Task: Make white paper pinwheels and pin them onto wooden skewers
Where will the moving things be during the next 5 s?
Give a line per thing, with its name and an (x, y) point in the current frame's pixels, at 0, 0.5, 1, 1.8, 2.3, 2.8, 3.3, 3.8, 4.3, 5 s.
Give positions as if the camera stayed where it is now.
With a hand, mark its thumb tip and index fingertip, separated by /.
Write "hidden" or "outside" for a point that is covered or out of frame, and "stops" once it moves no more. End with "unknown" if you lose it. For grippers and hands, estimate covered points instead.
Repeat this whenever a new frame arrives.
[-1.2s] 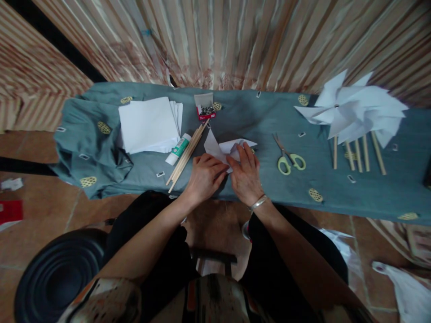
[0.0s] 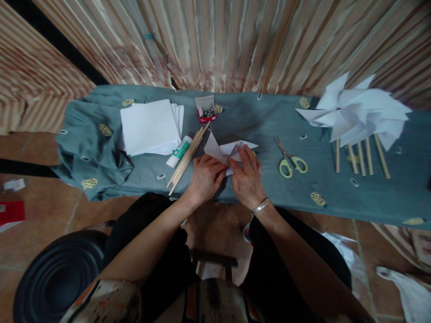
white paper pinwheel: (226, 155) (226, 157) (226, 157) (223, 159) (222, 159) (222, 158) (213, 151) (214, 154) (211, 153) (228, 160)
left hand: (226, 171)/(230, 169) (225, 171)/(230, 169) (224, 167)/(226, 167) (203, 161)/(195, 144) (219, 160)/(225, 153) (223, 169)/(224, 153) (217, 160)/(216, 148) (216, 158)/(214, 151) (212, 154)/(209, 147) (227, 164)/(223, 153)
right hand: (235, 172)/(225, 159) (233, 171)/(224, 161) (228, 173)/(225, 162) (234, 169)/(223, 162) (234, 170)/(223, 163) (226, 183)/(224, 158) (218, 177)/(214, 156) (218, 180)/(214, 158) (231, 173)/(237, 145) (235, 165)/(240, 157)

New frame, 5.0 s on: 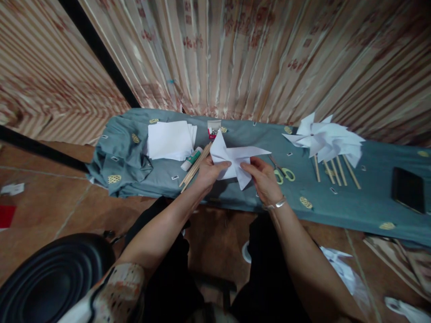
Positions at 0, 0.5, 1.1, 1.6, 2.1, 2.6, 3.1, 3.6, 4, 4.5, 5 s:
white paper pinwheel: (234, 161) (237, 164) (236, 164) (245, 161) (243, 165) (240, 168) (237, 169) (235, 166) (232, 162) (223, 155) (180, 134)
left hand: (234, 163)/(230, 157) (238, 166)/(234, 163) (237, 165)/(232, 163) (237, 167)/(236, 160) (240, 167)/(241, 167) (242, 172)/(236, 170) (237, 171)/(233, 166) (235, 166)/(231, 159) (233, 164)/(226, 153) (223, 158)/(219, 155) (181, 135)/(176, 131)
right hand: (240, 164)/(243, 161) (239, 165)/(243, 163) (236, 166)/(240, 161) (245, 162)/(248, 159) (246, 167)/(246, 162) (241, 169)/(241, 164) (238, 171)/(238, 166) (238, 170)/(238, 161) (246, 162)/(244, 158) (260, 149)/(254, 153) (230, 155)/(229, 156)

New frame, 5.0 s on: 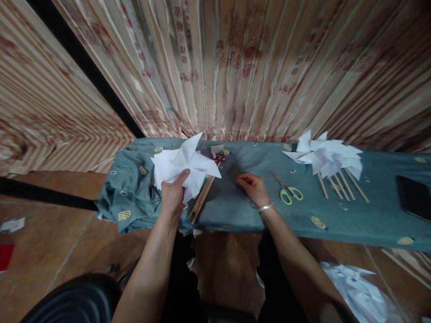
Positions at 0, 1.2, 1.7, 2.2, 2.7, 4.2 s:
white paper pinwheel: (189, 167) (187, 165) (191, 165) (203, 167) (208, 168) (244, 185)
small metal thumbtack: hidden hidden (227, 156) (242, 193) (243, 193) (253, 190)
left hand: (191, 170)/(185, 164) (187, 167)/(181, 162) (191, 167)/(183, 160) (204, 168)/(198, 163) (209, 169)/(203, 164) (244, 188)/(240, 186)
right hand: (237, 179)/(236, 179) (220, 153)/(216, 155) (229, 156)/(227, 160) (244, 194)/(242, 195) (246, 195)/(244, 193) (254, 191)/(254, 191)

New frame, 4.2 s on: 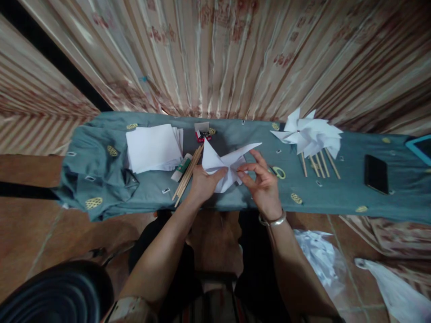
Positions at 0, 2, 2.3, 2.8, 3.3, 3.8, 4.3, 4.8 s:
left hand: (228, 169)/(224, 167) (231, 174)/(226, 172) (231, 173)/(227, 168) (232, 173)/(228, 169) (231, 173)/(228, 169) (232, 174)/(228, 170) stops

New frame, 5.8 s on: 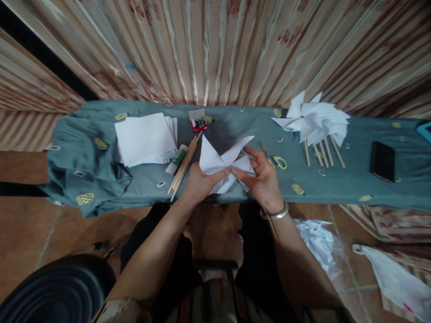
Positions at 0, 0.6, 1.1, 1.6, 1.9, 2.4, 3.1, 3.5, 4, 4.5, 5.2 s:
left hand: (231, 170)/(225, 162) (231, 169)/(224, 163) (231, 169)/(225, 164) (230, 168)/(225, 167) (229, 168)/(225, 166) (229, 168)/(225, 166) (228, 168)/(224, 167) (227, 168)/(222, 167) (227, 168)/(223, 167) (228, 172)/(225, 169) (224, 177)/(222, 174)
right hand: (231, 170)/(242, 149) (231, 169)/(243, 148) (231, 168)/(245, 146) (230, 167)/(242, 148) (230, 167)/(242, 150) (229, 166)/(240, 151) (230, 167)/(239, 152) (229, 167)/(238, 154) (228, 167)/(238, 153) (228, 167)/(237, 153) (224, 174)/(227, 173)

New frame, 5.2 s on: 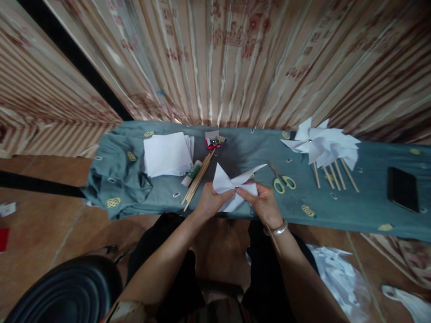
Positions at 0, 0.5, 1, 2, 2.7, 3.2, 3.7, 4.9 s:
white paper pinwheel: (235, 187) (239, 187) (245, 197) (257, 203) (256, 203) (254, 203) (252, 203) (251, 189)
wooden skewer: hidden hidden (200, 171) (232, 195) (240, 199) (241, 203) (240, 205) hidden
left hand: (235, 192)/(233, 190) (215, 175)/(223, 179) (204, 179)/(207, 173) (240, 187)/(236, 184) (249, 198)/(243, 195) (250, 196)/(241, 196) (248, 199)/(237, 201) (245, 198)/(243, 197)
right hand: (236, 189)/(238, 188) (243, 191)/(246, 193) (252, 200)/(251, 199) (259, 204)/(255, 200) (274, 203)/(265, 198) (270, 203)/(263, 196) (268, 203)/(263, 197) (255, 190)/(253, 186)

